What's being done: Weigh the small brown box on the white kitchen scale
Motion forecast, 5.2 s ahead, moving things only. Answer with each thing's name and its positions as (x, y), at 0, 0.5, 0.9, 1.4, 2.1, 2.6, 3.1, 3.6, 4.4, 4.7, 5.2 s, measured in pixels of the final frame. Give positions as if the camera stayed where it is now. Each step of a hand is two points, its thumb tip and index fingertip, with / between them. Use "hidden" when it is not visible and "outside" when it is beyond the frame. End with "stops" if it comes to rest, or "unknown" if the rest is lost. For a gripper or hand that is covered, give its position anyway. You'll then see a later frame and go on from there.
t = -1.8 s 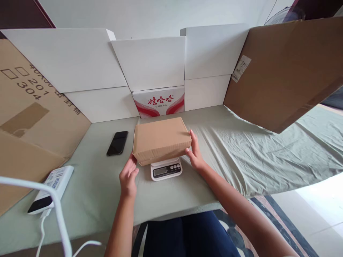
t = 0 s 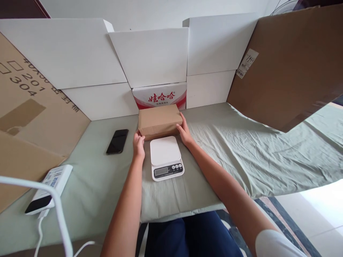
small brown cardboard box: (160, 121) (160, 123) (160, 123) (161, 118) (163, 138) (162, 139) (162, 139) (162, 140) (161, 117) (162, 122) (162, 123)
left hand: (145, 136)/(143, 128) (129, 135)/(125, 128) (144, 137)/(145, 130) (138, 139)/(143, 134) (135, 167)/(140, 154) (135, 166)/(135, 152) (131, 166)/(130, 151) (133, 167)/(136, 152) (135, 133)/(140, 127) (141, 134)/(145, 129) (118, 134)/(134, 126)
right hand: (176, 123)/(180, 112) (187, 122)/(191, 112) (177, 126)/(180, 114) (179, 133)/(188, 113) (187, 152)/(191, 131) (189, 152)/(192, 131) (193, 147)/(197, 129) (190, 149)/(191, 130) (181, 124)/(184, 109) (177, 125)/(181, 114) (185, 122)/(190, 112)

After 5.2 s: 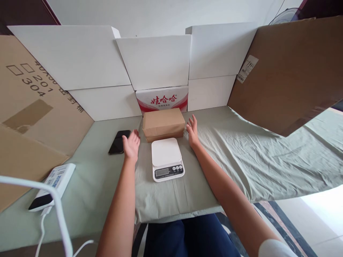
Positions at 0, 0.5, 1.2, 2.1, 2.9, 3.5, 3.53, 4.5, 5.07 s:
small brown cardboard box: (163, 124) (163, 124) (162, 121) (164, 140) (164, 140) (165, 123) (164, 120) (163, 124) (164, 123)
left hand: (121, 134)/(137, 127) (127, 133)/(141, 129) (137, 135)/(141, 130) (132, 161)/(136, 152) (135, 160)/(137, 152) (134, 143)/(137, 134) (135, 140)/(137, 131) (137, 133)/(141, 133) (141, 132)/(145, 128)
right hand: (187, 124)/(192, 114) (181, 126)/(184, 116) (178, 129)/(185, 114) (188, 153)/(192, 133) (190, 150)/(192, 132) (190, 134)/(196, 115) (189, 131)/(195, 113) (194, 123)/(200, 116) (179, 127)/(182, 115)

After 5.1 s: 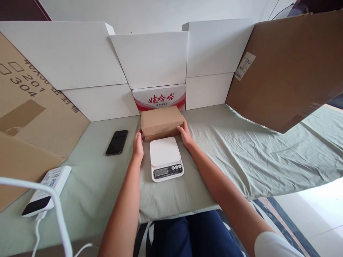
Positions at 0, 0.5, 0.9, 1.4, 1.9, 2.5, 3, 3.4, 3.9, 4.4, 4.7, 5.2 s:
small brown cardboard box: (162, 123) (161, 118) (163, 139) (163, 140) (163, 140) (159, 123) (160, 124) (161, 123) (162, 122) (164, 134) (163, 139) (162, 140)
left hand: (139, 132)/(143, 128) (137, 136)/(139, 129) (134, 165)/(138, 153) (126, 165)/(132, 149) (128, 166)/(135, 150) (129, 143)/(135, 132) (137, 131)/(142, 128) (127, 132)/(136, 128) (135, 132)/(142, 127) (127, 163)/(138, 148) (124, 165)/(136, 153) (124, 165)/(135, 153)
right hand: (177, 126)/(180, 114) (177, 130)/(186, 113) (186, 152)/(191, 131) (199, 142)/(204, 126) (190, 145)/(190, 129) (186, 129)/(187, 112) (179, 123)/(180, 113) (182, 124)/(184, 114) (179, 125)/(182, 113) (188, 147)/(191, 128) stops

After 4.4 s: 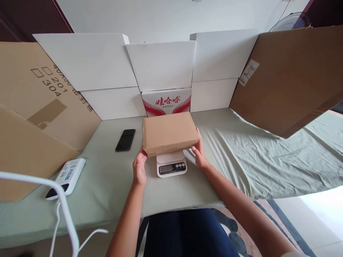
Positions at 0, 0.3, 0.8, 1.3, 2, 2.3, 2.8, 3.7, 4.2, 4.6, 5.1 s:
small brown cardboard box: (170, 133) (168, 139) (168, 139) (168, 139) (167, 128) (165, 122) (165, 124) (166, 125) (167, 128) (168, 138) (168, 139)
left hand: (136, 158)/(145, 146) (134, 160)/(143, 150) (133, 159)/(142, 150) (134, 159)/(142, 149) (135, 147)/(142, 137) (143, 131)/(148, 127) (141, 130)/(146, 127) (140, 132)/(149, 128) (134, 156)/(144, 140) (132, 168)/(145, 150) (129, 166)/(140, 148)
right hand: (192, 147)/(195, 130) (190, 148)/(193, 131) (191, 147)/(194, 131) (192, 147)/(193, 130) (192, 136)/(193, 120) (183, 124)/(184, 113) (183, 125)/(186, 115) (182, 127)/(184, 117) (188, 141)/(193, 124) (192, 150)/(194, 132) (197, 145)/(199, 130)

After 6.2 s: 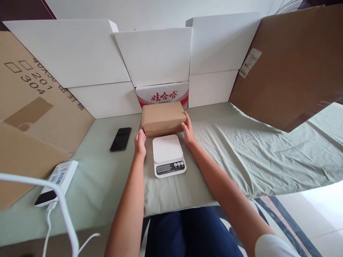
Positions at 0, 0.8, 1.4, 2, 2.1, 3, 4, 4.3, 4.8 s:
small brown cardboard box: (163, 119) (163, 122) (163, 122) (163, 122) (163, 122) (164, 139) (165, 138) (165, 118) (163, 123)
left hand: (139, 131)/(145, 126) (125, 132)/(134, 125) (137, 130)/(144, 127) (139, 131)/(144, 128) (139, 131)/(144, 128) (135, 169)/(138, 152) (135, 169)/(138, 151) (133, 146)/(137, 132) (142, 133)/(145, 130)
right hand: (181, 123)/(183, 112) (188, 122)/(190, 113) (182, 125)/(183, 116) (181, 125)/(181, 116) (181, 126)/(181, 116) (190, 151)/(191, 132) (193, 148)/(193, 131) (193, 128)/(194, 111) (182, 125)/(182, 115)

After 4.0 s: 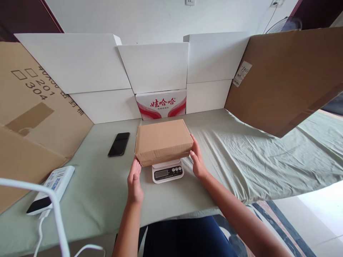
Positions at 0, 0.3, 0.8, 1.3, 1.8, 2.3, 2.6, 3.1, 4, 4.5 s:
small brown cardboard box: (163, 142) (163, 123) (161, 127) (162, 126) (162, 124) (162, 141) (163, 141) (163, 142) (163, 142) (160, 120)
left hand: (134, 173)/(136, 155) (132, 150)/(137, 136) (141, 137)/(144, 134) (129, 137)/(135, 132) (138, 138)/(143, 132) (130, 174)/(136, 158) (134, 173)/(139, 158) (131, 173)/(135, 156) (133, 173)/(137, 157) (137, 133)/(142, 130)
right hand: (191, 151)/(190, 135) (191, 132)/(192, 116) (180, 129)/(180, 120) (180, 130)/(183, 120) (178, 132)/(182, 118) (187, 157)/(190, 137) (187, 154)/(191, 136) (191, 152)/(196, 133) (189, 153)/(190, 135) (181, 128)/(183, 115)

